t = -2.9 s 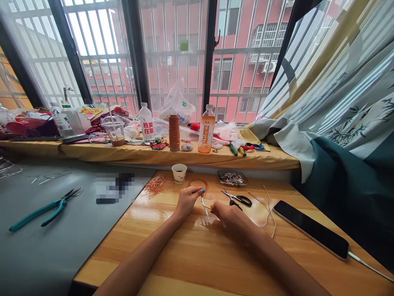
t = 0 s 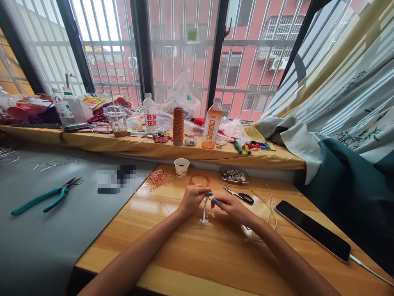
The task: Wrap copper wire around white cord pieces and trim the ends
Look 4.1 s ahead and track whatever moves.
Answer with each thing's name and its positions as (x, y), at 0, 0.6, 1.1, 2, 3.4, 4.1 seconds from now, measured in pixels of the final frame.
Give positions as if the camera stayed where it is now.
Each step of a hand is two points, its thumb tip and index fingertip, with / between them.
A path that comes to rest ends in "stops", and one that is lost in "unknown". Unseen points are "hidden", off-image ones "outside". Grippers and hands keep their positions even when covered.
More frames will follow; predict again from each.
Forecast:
short white cord piece: (205, 209) (208, 206) (209, 210) (213, 191) (209, 187) (214, 185)
yellow craft knife: (213, 201) hidden hidden hidden (234, 194) (222, 202)
left hand: (212, 192)/(214, 194) (208, 190)/(211, 189) (208, 199)/(210, 199) (213, 186)/(207, 186) (213, 189)/(211, 192) (218, 196)/(214, 196)
right hand: (214, 200)/(213, 209) (220, 199)/(216, 200) (220, 201)/(220, 204) (214, 202)/(210, 203) (225, 196)/(219, 191) (222, 198)/(223, 208)

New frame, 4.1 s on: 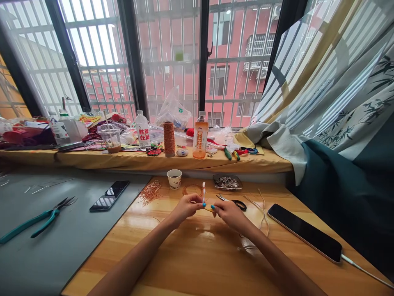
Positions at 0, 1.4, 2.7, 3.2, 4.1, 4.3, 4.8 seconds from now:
short white cord piece: (204, 193) (200, 205) (196, 203) (198, 206) (198, 206) (198, 206) (200, 204)
yellow craft knife: (213, 210) (222, 204) (205, 212) (207, 213) (220, 212) (222, 210) (226, 207)
left hand: (207, 205)/(204, 205) (198, 191)/(201, 203) (196, 192)/(196, 192) (198, 196)/(199, 195) (197, 197)/(198, 198) (197, 198)/(199, 199) (198, 195)/(200, 194)
right hand: (213, 206)/(215, 217) (214, 206)/(208, 204) (212, 211)/(204, 213) (211, 214)/(207, 216) (205, 215)/(205, 214) (206, 215)/(204, 214) (209, 208)/(206, 209)

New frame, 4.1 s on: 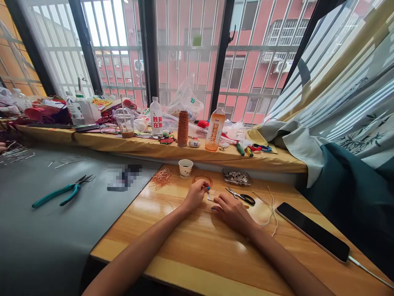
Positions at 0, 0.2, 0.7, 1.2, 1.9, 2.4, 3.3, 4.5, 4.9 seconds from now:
short white cord piece: (209, 197) (209, 197) (211, 194) (218, 187) (217, 197) (219, 197) (219, 197) (218, 189) (218, 188)
yellow craft knife: (231, 204) (233, 203) (238, 200) (243, 197) (243, 196) hidden hidden hidden hidden
left hand: (208, 188)/(210, 189) (208, 189)/(211, 190) (210, 187)/(211, 186) (220, 195)/(217, 192) (218, 191)/(217, 197) (220, 195)/(219, 202) (216, 199)/(218, 202) (212, 187)/(213, 190) (212, 189)/(210, 195)
right hand: (217, 205)/(215, 205) (217, 206)/(215, 205) (220, 199)/(217, 200) (230, 195)/(224, 193) (229, 195)/(223, 192) (227, 194)/(224, 197) (225, 198)/(221, 198) (228, 193)/(223, 192) (228, 192)/(223, 192)

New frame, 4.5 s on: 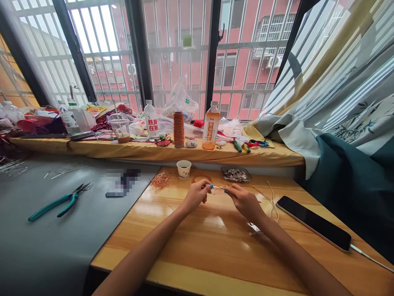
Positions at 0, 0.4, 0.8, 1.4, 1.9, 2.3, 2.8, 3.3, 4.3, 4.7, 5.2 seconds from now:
short white cord piece: (217, 187) (217, 186) (214, 185) (213, 193) (207, 201) (208, 198) (207, 195) (210, 195) (210, 199) stops
yellow craft knife: hidden hidden hidden hidden hidden hidden (213, 205) hidden hidden hidden (235, 199)
left hand: (212, 186)/(212, 189) (212, 188)/(210, 194) (208, 180)/(209, 188) (210, 184)/(204, 190) (209, 186)/(204, 195) (210, 187)/(205, 195) (210, 184)/(205, 193) (209, 186)/(207, 194) (212, 191)/(210, 198) (213, 193)/(210, 201) (213, 195)/(210, 202)
right hand: (228, 191)/(223, 190) (228, 190)/(222, 190) (225, 191)/(221, 195) (224, 197)/(216, 198) (218, 207)/(214, 208) (217, 207)/(215, 208) (217, 210)/(212, 207) (219, 202)/(213, 197) (220, 203)/(215, 202) stops

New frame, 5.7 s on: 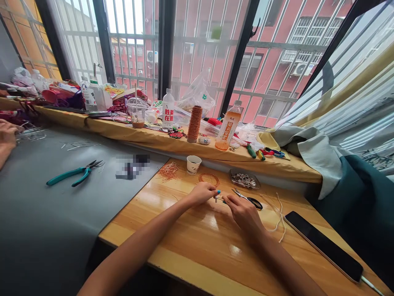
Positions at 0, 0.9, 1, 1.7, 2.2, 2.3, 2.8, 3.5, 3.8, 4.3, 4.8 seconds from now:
short white cord piece: (217, 198) (224, 208) (224, 207) (229, 204) (225, 197) (227, 197) (228, 195) (216, 203) (216, 203) (220, 209) (223, 212)
yellow craft knife: hidden hidden hidden hidden hidden hidden hidden (246, 182) (243, 182) (255, 198) (246, 204)
left hand: (219, 192)/(216, 199) (221, 202)/(219, 204) (222, 202)/(220, 203) (224, 201)/(230, 203) (227, 195)/(222, 195) (229, 193)/(225, 195) (227, 193)/(231, 194) (214, 195)/(217, 198) (215, 202)/(217, 202) (218, 200)/(222, 201) (221, 206)/(224, 211)
right hand: (232, 202)/(223, 199) (223, 211)/(231, 219) (225, 211)/(232, 218) (233, 205)/(233, 214) (227, 198)/(224, 200) (226, 197)/(224, 202) (229, 196)/(225, 200) (242, 192)/(237, 181) (248, 189)/(242, 181) (238, 190)/(234, 200) (229, 199)/(230, 200)

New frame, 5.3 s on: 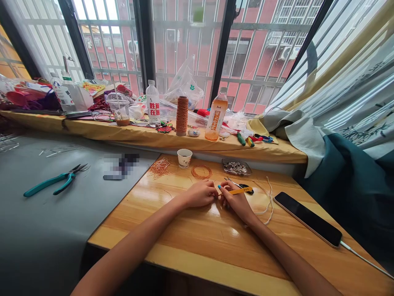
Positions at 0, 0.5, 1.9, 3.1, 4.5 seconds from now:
short white cord piece: (216, 200) (215, 193) (218, 189) (217, 186) (216, 196)
yellow craft knife: (238, 191) (241, 196) (239, 200) (235, 196) (242, 187)
left hand: (213, 196)/(217, 199) (214, 188)/(218, 186) (215, 188)/(217, 193) (217, 188)/(214, 187) (215, 195)/(218, 192)
right hand: (220, 187)/(220, 189) (223, 185)/(221, 186) (223, 188)/(223, 193) (225, 184)/(220, 184) (227, 190)/(226, 186)

